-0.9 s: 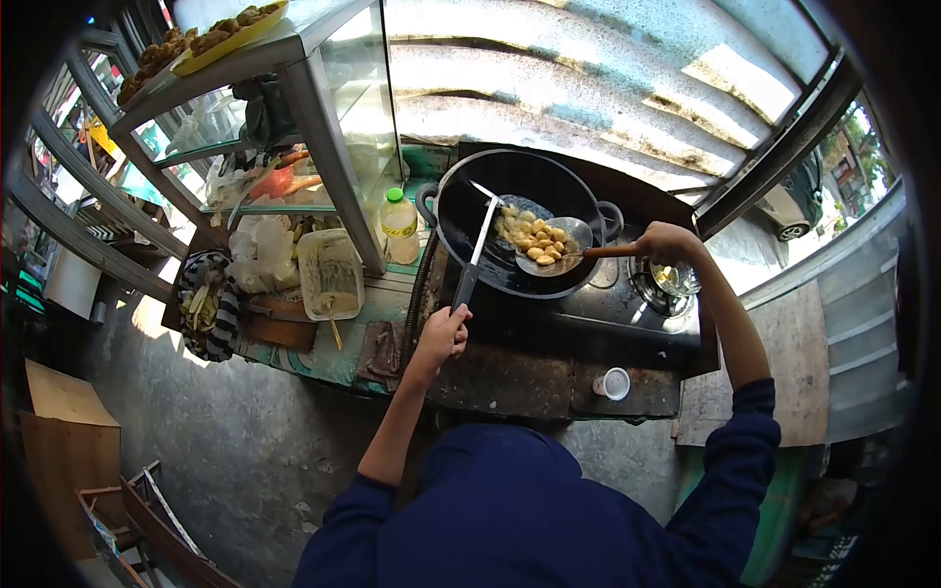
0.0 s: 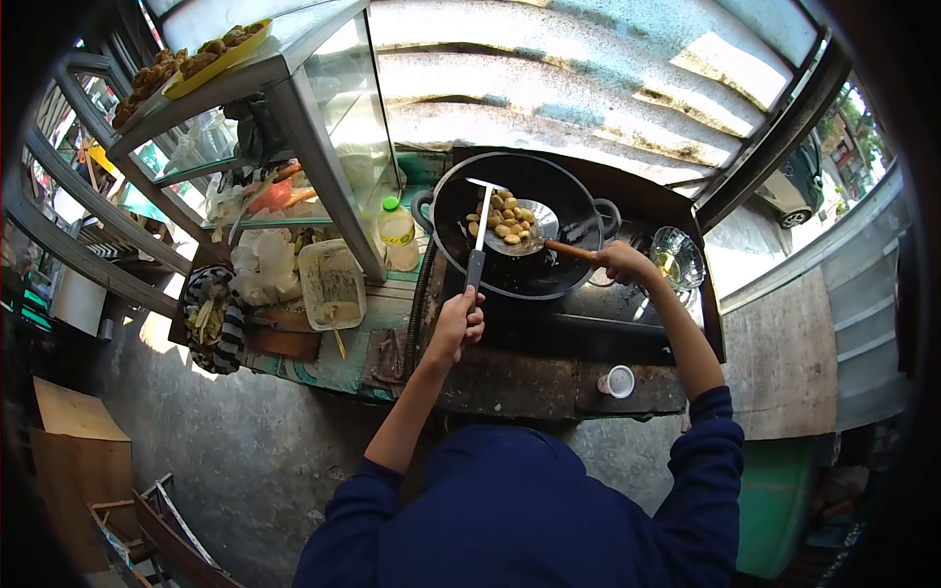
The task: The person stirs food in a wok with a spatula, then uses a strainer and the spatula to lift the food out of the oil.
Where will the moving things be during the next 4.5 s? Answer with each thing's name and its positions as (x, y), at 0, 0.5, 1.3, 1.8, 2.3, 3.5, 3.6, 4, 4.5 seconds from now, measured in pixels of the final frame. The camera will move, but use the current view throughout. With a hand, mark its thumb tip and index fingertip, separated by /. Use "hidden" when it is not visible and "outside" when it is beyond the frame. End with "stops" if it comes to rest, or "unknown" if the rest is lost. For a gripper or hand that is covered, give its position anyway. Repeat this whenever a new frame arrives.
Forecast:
metal spatula with black handle: (479, 243) (498, 256) (505, 244) (501, 258) hidden (477, 254) (472, 249) (459, 247) (463, 259)
round strainer with wooden handle: (538, 240) (538, 241) (541, 241) (542, 237) (534, 249) (518, 240) (524, 240) (543, 239) (570, 238)
batch of golden fried food pieces: (506, 219) (508, 221) (514, 223) (517, 227) (504, 238) (491, 219) (499, 218) (524, 215) (551, 213)
left hand: (470, 287)/(482, 299) (493, 306)/(507, 314) (498, 283)/(509, 294) (493, 299)/(504, 310) unknown
right hand: (593, 255)/(596, 269) (591, 255)/(596, 271) (595, 259)/(598, 272) (594, 258)/(600, 269) (590, 270)/(597, 280) (588, 269)/(589, 285) (599, 275)/(597, 289) (613, 286)/(607, 298) (644, 290)/(636, 303)

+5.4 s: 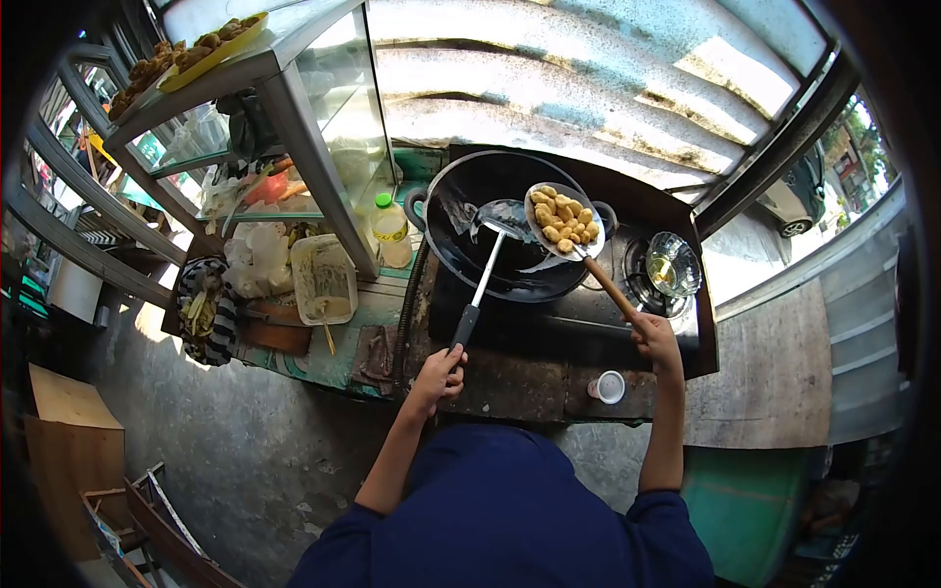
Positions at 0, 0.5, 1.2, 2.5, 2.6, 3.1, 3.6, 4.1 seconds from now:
batch of golden fried food pieces: (563, 218) (560, 222) (555, 227) (551, 226) (551, 226) (549, 230) (551, 234) hidden
left hand: (459, 344)/(463, 361) (463, 345)/(470, 362) (473, 356)/(482, 367) (461, 351)/(473, 361) (461, 350)/(471, 363) (463, 352)/(469, 364) (465, 349)/(480, 355) (470, 351)/(484, 354)

